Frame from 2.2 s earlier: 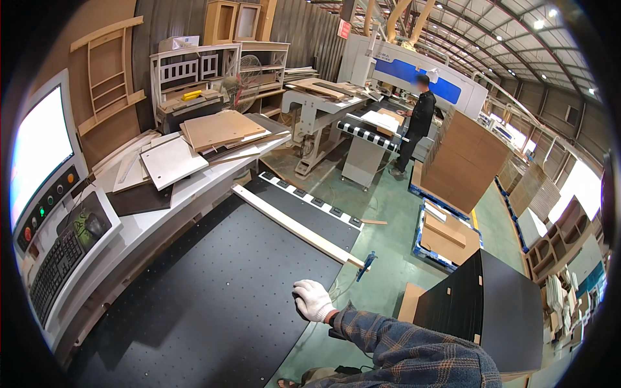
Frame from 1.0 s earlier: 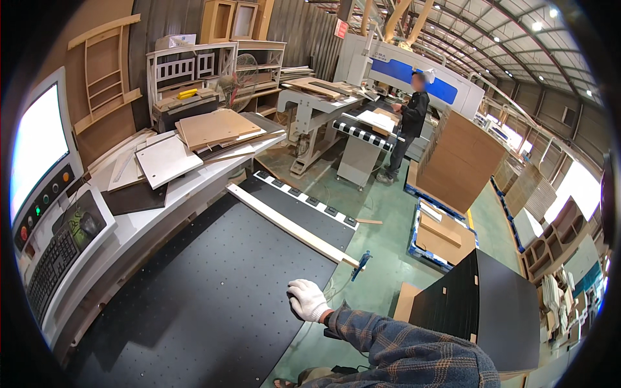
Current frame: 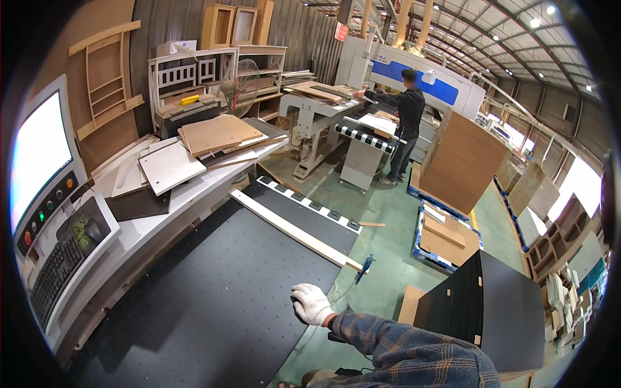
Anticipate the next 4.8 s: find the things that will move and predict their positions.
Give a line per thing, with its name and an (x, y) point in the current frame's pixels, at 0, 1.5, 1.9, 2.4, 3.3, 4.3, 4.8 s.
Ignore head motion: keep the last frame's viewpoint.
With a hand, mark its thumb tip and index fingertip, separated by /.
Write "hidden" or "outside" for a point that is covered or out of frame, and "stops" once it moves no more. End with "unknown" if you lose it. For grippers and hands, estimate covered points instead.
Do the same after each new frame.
left hand: outside (319, 342)/(316, 345) (337, 299)/(335, 302) (360, 266)/(358, 269) (365, 234)/(363, 236) (383, 233)/(377, 236) (390, 230)/(384, 233)
right hand: (297, 304)/(295, 296) (388, 314)/(386, 317) (411, 308)/(411, 312) (408, 249)/(407, 254) (404, 212)/(404, 215) (385, 136)/(384, 134) (386, 135)/(385, 134)

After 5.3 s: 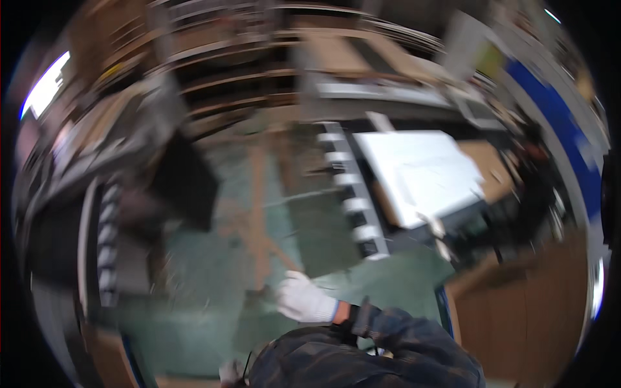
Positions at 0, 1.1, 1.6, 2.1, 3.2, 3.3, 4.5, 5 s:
black laminated wood panel: hidden (36, 238) (36, 238) (36, 238) (36, 252) (36, 252) (42, 252) (73, 245)
left hand: (239, 366)/(236, 363) (139, 387)/outside (104, 373)/(110, 374) (73, 349)/(76, 348) (55, 307)/(57, 306) (53, 303)/(56, 303) (50, 280)/(51, 278) (68, 275)/(74, 283)
right hand: (282, 308)/(285, 303) (137, 380)/(136, 378) (92, 367)/(93, 365) (47, 294)/(47, 287) (48, 274)/(48, 271) (48, 277)/(48, 274) (50, 266)/(56, 262) (130, 246)/(130, 256)

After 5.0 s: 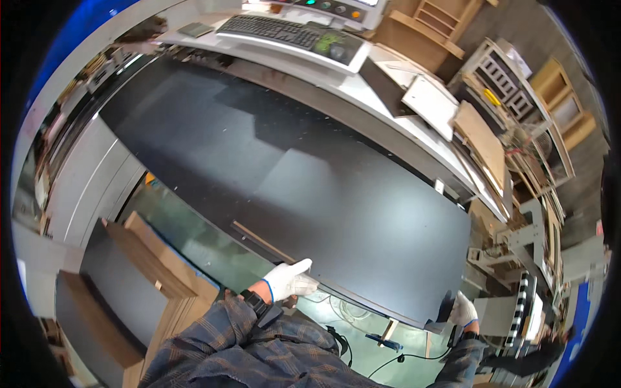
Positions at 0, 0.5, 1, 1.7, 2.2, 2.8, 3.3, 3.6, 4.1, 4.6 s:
black laminated wood panel: (364, 233) (305, 154) stops
black laminated wood panel: (82, 335) (82, 335) (82, 335) (82, 335) (82, 335) (94, 336) (104, 312) (98, 261) (104, 153) (117, 116)
left hand: (308, 261)/(313, 278) (241, 286)/(244, 292) (165, 316)/(169, 318) (134, 376)/(143, 379) (131, 353)/(139, 357) outside (119, 370)/(127, 367) (109, 342)/(116, 336) (82, 228)/(84, 231) (92, 163)/(95, 163)
right hand: (459, 293)/(456, 301) (388, 289)/(387, 288) (200, 306)/(203, 305) (125, 309)/(129, 308) (125, 338)/(129, 336) (139, 322)/(144, 323) (130, 280)/(145, 277) (145, 219)/(160, 220) (181, 127)/(189, 129) (181, 97)/(190, 104)

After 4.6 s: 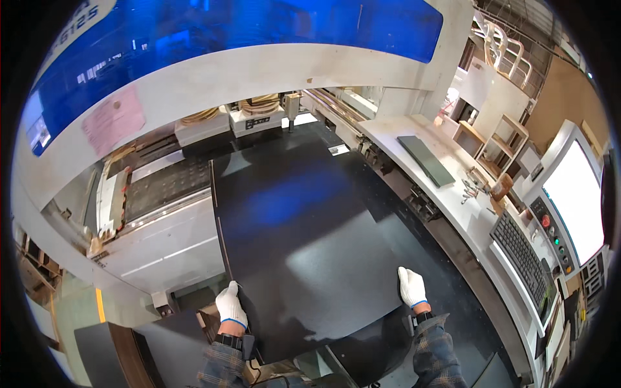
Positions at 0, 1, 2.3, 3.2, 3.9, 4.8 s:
black laminated wood panel: (301, 242) (349, 215) (331, 206) (347, 201) (357, 205) (396, 239)
left hand: (231, 281)/(238, 286) (326, 253)/(323, 233) (319, 205)/(315, 204) (320, 210)/(315, 208) (316, 206)/(311, 205) (374, 244)/(377, 233)
right hand: (402, 269)/(402, 278) (379, 277)/(390, 263) (378, 278)/(391, 271) (370, 283)/(378, 275) (361, 279)/(367, 272) (346, 387)/(344, 380)

